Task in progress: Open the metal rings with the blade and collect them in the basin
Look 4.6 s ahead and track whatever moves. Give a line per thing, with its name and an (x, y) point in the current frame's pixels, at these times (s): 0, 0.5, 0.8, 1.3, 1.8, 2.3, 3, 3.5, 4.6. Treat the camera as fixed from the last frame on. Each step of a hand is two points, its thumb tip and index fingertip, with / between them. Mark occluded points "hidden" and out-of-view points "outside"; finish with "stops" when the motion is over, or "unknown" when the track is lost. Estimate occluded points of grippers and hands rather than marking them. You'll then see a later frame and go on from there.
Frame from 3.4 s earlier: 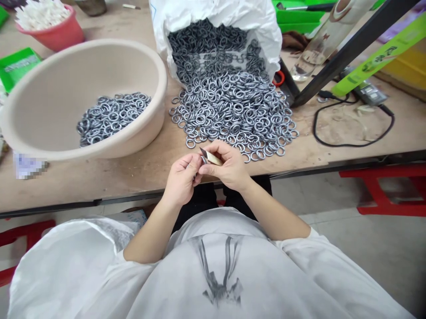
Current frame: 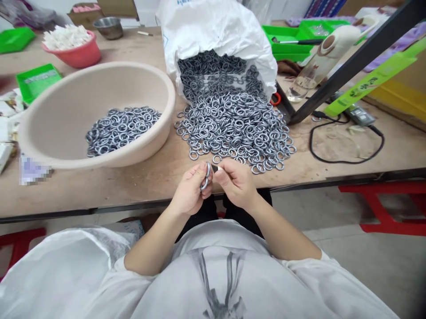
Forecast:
small blade with cream handle: (217, 168) (223, 161) (216, 159) (229, 155) (219, 165) (210, 176) (208, 152) (213, 162) (209, 179)
handful of metal rings: (206, 177) (205, 179) (186, 172) (190, 175) (204, 178) (201, 180) (192, 184) (192, 180) (198, 182)
left hand: (210, 162)/(207, 179) (211, 164)/(208, 182) (189, 152)/(190, 169) (190, 159)/(195, 161) (209, 162)/(207, 172) (206, 163)/(203, 174) (197, 170)/(196, 182) (192, 163)/(197, 167) (205, 169)/(201, 177)
right hand: (215, 171)/(219, 180) (215, 164)/(231, 176) (211, 162)/(217, 160) (214, 149)/(215, 158) (206, 166)/(207, 163) (203, 181)/(212, 188) (194, 157)/(201, 165) (197, 164)/(200, 165) (201, 183)/(215, 190)

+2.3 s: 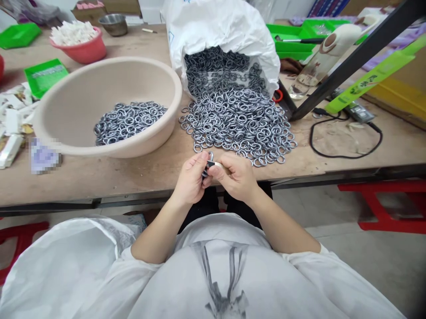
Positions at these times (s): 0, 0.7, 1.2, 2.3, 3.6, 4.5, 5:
small blade with cream handle: (215, 165) (212, 144) (218, 153) (214, 169) (212, 143) (220, 154) (214, 158)
handful of metal rings: (207, 168) (198, 173) (198, 170) (204, 171) (191, 170) (205, 168) (201, 175)
left hand: (212, 151)/(209, 164) (203, 159)/(201, 172) (199, 153)/(202, 158) (210, 159)/(206, 168) (195, 149)/(192, 159) (213, 157)/(210, 169) (209, 157)/(205, 170)
right hand: (209, 168)/(217, 178) (199, 149)/(206, 157) (204, 154)/(205, 155) (206, 172)/(219, 179) (211, 144)/(211, 148) (207, 155)/(210, 158) (210, 159)/(213, 164)

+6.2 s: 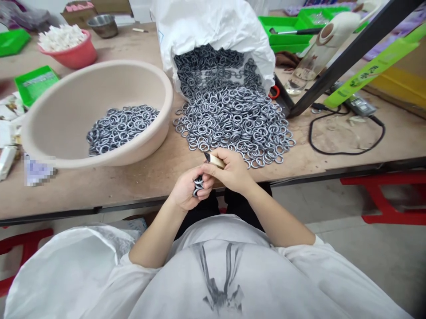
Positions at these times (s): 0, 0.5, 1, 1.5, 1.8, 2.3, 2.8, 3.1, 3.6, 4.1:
small blade with cream handle: (214, 160) (228, 155) (224, 158) (222, 156) (224, 158) (223, 158) (248, 145) (249, 108) (227, 113) (227, 116)
handful of metal rings: (198, 185) (206, 166) (200, 171) (200, 166) (161, 129) hidden hidden hidden hidden hidden
left hand: (208, 167)/(203, 178) (211, 160)/(211, 168) (206, 168)/(208, 171) (203, 163)/(208, 163) (163, 125)/(172, 125) (150, 104)/(134, 88) (210, 146)/(213, 138) (216, 127)/(219, 131) (219, 104)/(217, 118) (222, 103)/(221, 126)
right hand: (200, 167)/(206, 165) (216, 153)/(227, 167) (214, 157)/(224, 167) (214, 156)/(224, 166) (215, 157)/(225, 167) (215, 158)/(226, 168) (237, 139)/(237, 153) (235, 105)/(237, 120) (217, 117)/(218, 116) (217, 119)/(219, 121)

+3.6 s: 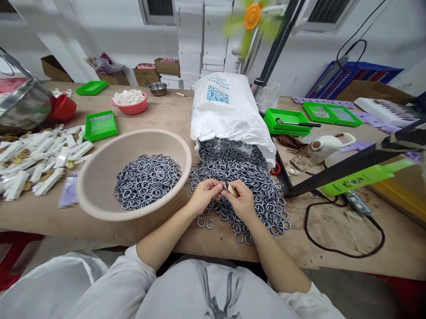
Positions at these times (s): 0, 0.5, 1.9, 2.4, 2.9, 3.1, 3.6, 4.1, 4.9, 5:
small blade with cream handle: (231, 189) (231, 192) (234, 179) (222, 175) (225, 170) (229, 175) (233, 185) (234, 185) (231, 186) (235, 184)
handful of metal rings: (220, 187) (221, 197) (223, 195) (210, 187) (208, 186) (212, 185) (217, 184) (219, 188) stops
left hand: (225, 185)/(223, 187) (227, 187)/(225, 198) (227, 190)/(222, 199) (212, 179)/(215, 179) (212, 179)/(212, 178) (215, 177)/(216, 180) (221, 183)/(217, 182) (217, 182)/(220, 189) (224, 184)/(219, 192) (222, 183)/(217, 191)
right hand: (223, 190)/(224, 187) (222, 193)/(223, 192) (222, 178)/(225, 184) (220, 174)/(221, 172) (222, 172)/(224, 174) (219, 174)/(221, 178) (221, 182)/(228, 189) (222, 186)/(224, 186) (223, 186)/(222, 186) (226, 184)/(224, 188)

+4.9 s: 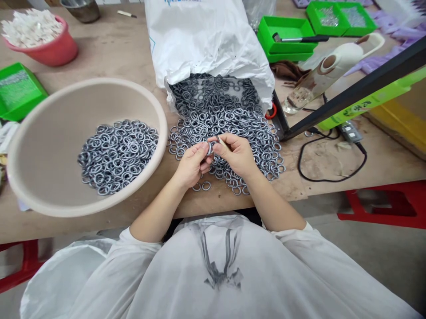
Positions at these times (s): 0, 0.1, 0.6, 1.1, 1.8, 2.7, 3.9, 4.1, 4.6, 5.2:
small blade with cream handle: (222, 143) (227, 139) (213, 151) (226, 147) (227, 146) (228, 143) (220, 147) (222, 150) (213, 156) (215, 145)
handful of metal rings: (209, 150) (208, 148) (207, 151) (208, 150) (206, 151) (213, 162) (204, 162) (203, 154) (204, 157) (202, 158)
left hand: (213, 143)/(209, 153) (211, 141)/(206, 153) (209, 140)/(204, 154) (211, 141)/(206, 154) (211, 141)/(208, 151) (219, 152)/(212, 164) (210, 141)/(207, 157) (206, 138)/(205, 155) (207, 138)/(206, 154) (210, 140)/(207, 157)
right hand: (212, 145)/(211, 145) (216, 142)/(214, 147) (208, 154)/(217, 160) (210, 152)/(215, 151) (209, 151)/(215, 144) (219, 145)/(232, 158) (208, 148)/(213, 146) (207, 152)/(216, 154) (204, 159)/(213, 162) (211, 139)/(217, 152)

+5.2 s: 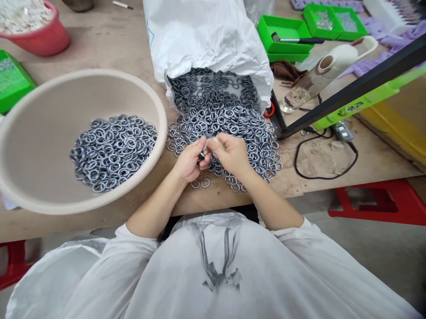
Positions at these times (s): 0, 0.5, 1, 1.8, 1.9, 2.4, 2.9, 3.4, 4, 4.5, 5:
small blade with cream handle: (214, 142) (205, 123) (222, 135) (215, 149) (226, 141) (224, 146) (216, 153) (207, 175) (216, 174) (212, 178) (211, 170)
handful of metal rings: (202, 154) (199, 152) (201, 149) (194, 145) (199, 149) (210, 161) (208, 158) (191, 154) (199, 197) (198, 193) (196, 192)
left hand: (211, 136)/(207, 153) (205, 138)/(208, 141) (211, 139)/(208, 145) (196, 128)/(195, 132) (206, 133)/(205, 139) (219, 142)/(214, 155) (217, 141)/(211, 155) (196, 133)/(199, 140) (211, 182)/(205, 188) (206, 175)/(201, 186) (204, 178)/(198, 189)
right hand: (212, 135)/(217, 149) (202, 127)/(203, 124) (211, 137)/(215, 143) (208, 154)/(209, 153) (212, 146)/(214, 146) (214, 145)/(216, 146) (212, 154)/(217, 164) (200, 180)/(206, 173) (204, 177)/(207, 181) (205, 183)/(207, 182) (206, 170)/(213, 179)

